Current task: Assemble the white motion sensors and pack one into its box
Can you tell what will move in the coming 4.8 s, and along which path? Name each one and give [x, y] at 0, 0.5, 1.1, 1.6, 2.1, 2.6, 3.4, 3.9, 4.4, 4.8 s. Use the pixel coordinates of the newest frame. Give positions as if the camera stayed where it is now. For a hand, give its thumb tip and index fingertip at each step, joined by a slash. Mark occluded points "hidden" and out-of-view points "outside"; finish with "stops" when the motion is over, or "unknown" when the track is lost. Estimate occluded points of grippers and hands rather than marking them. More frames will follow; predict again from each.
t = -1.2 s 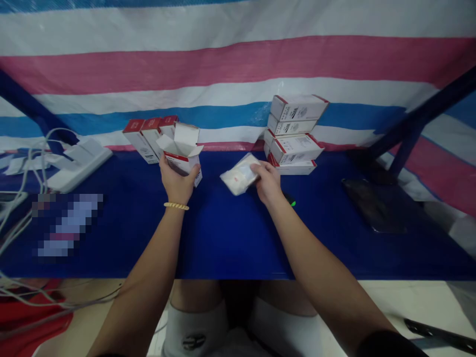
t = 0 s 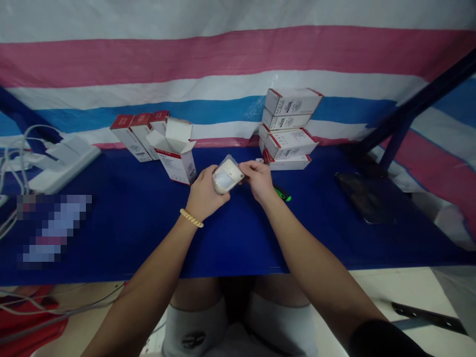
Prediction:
white motion sensor in clear plastic bag: [227, 176] [226, 170] [240, 163] [238, 166] [228, 183] [207, 167] [217, 160] [225, 155] [228, 156] [225, 158]
left hand: [224, 191]/[219, 167] [230, 188]/[213, 165] [218, 179]/[211, 174] [212, 174]/[210, 174] [230, 184]/[228, 175] [223, 176]/[209, 167] [238, 165]/[220, 157] [244, 160]/[224, 151] [244, 161]/[223, 150] [239, 161]/[220, 154]
right hand: [238, 161]/[239, 168] [226, 170]/[227, 166] [252, 153]/[244, 155] [246, 156]/[244, 157] [230, 171]/[230, 170] [239, 175]/[237, 181] [243, 161]/[238, 163] [249, 164]/[249, 166] [360, 215]/[374, 208] [356, 213]/[383, 206]

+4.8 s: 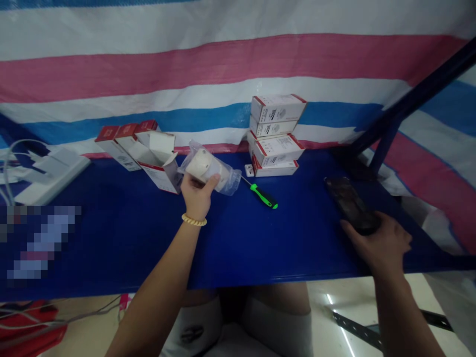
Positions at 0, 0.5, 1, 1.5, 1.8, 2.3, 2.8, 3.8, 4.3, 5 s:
white motion sensor in clear plastic bag: [207, 170] [214, 176] [204, 174] [213, 177] [217, 179] [218, 179] [219, 180] [223, 179] [225, 181] [227, 182]
left hand: [221, 173]/[204, 164] [224, 181]/[213, 174] [215, 178]/[205, 172] [225, 184]/[212, 176] [228, 186]/[216, 180] [228, 187]/[217, 181] [229, 188]/[218, 179] [232, 188]/[220, 181] [235, 191]/[222, 184] [237, 192]/[224, 185]
right hand: [344, 218]/[370, 211] [344, 221]/[363, 209] [337, 219]/[376, 205] [336, 220]/[384, 206] [336, 220]/[383, 206] [336, 220]/[381, 206] [337, 220]/[379, 207] [335, 220]/[377, 206] unknown

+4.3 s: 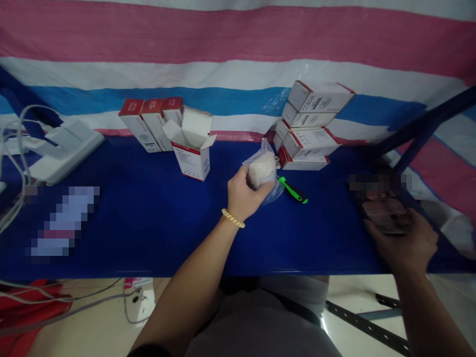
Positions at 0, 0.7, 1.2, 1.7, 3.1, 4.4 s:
black smartphone: [383, 204] [381, 205] [379, 204] [379, 204] [374, 206] [374, 213]

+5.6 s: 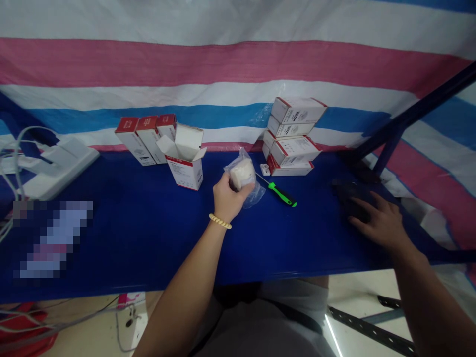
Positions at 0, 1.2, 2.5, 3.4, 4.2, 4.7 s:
right hand: [348, 212]/[354, 197] [350, 217]/[371, 205] [350, 214]/[366, 202] [354, 218]/[366, 206] [354, 214]/[364, 200] [353, 216]/[358, 202]

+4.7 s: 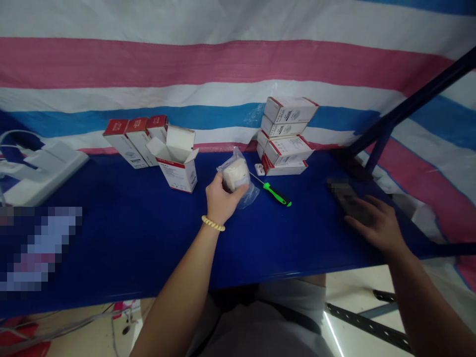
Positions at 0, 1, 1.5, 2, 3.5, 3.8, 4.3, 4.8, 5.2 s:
white motion sensor in clear plastic bag: [237, 176] [227, 176] [224, 180] [238, 185] [235, 182] [232, 183] stops
left hand: [247, 184]/[234, 174] [237, 185]/[225, 175] [235, 189]/[222, 180] [248, 194]/[236, 186] [245, 189]/[233, 181] [242, 190]/[230, 181] [242, 190]/[228, 180] stops
right hand: [347, 213]/[352, 200] [348, 205]/[354, 192] [344, 204]/[349, 195] [346, 205]/[351, 196] [358, 216]/[361, 194] [357, 214]/[361, 192] [346, 218]/[357, 193] [368, 218]/[367, 201] [367, 217]/[366, 201]

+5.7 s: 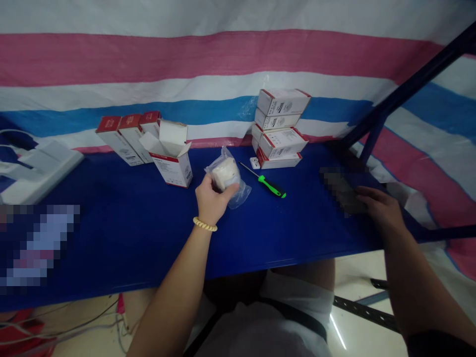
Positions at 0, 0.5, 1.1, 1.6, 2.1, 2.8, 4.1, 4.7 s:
white motion sensor in clear plastic bag: [226, 176] [226, 175] [233, 180] [189, 241] [170, 259] [178, 233] [220, 190] [223, 169]
black smartphone: [343, 191] [343, 192] [344, 192] [345, 193] [349, 196] [343, 194] hidden [333, 194]
left hand: [236, 184]/[223, 171] [237, 184]/[223, 173] [236, 196]/[231, 183] [212, 246]/[203, 229] [199, 270]/[192, 262] [206, 241]/[188, 237] [233, 213]/[229, 194] [232, 188]/[220, 169]

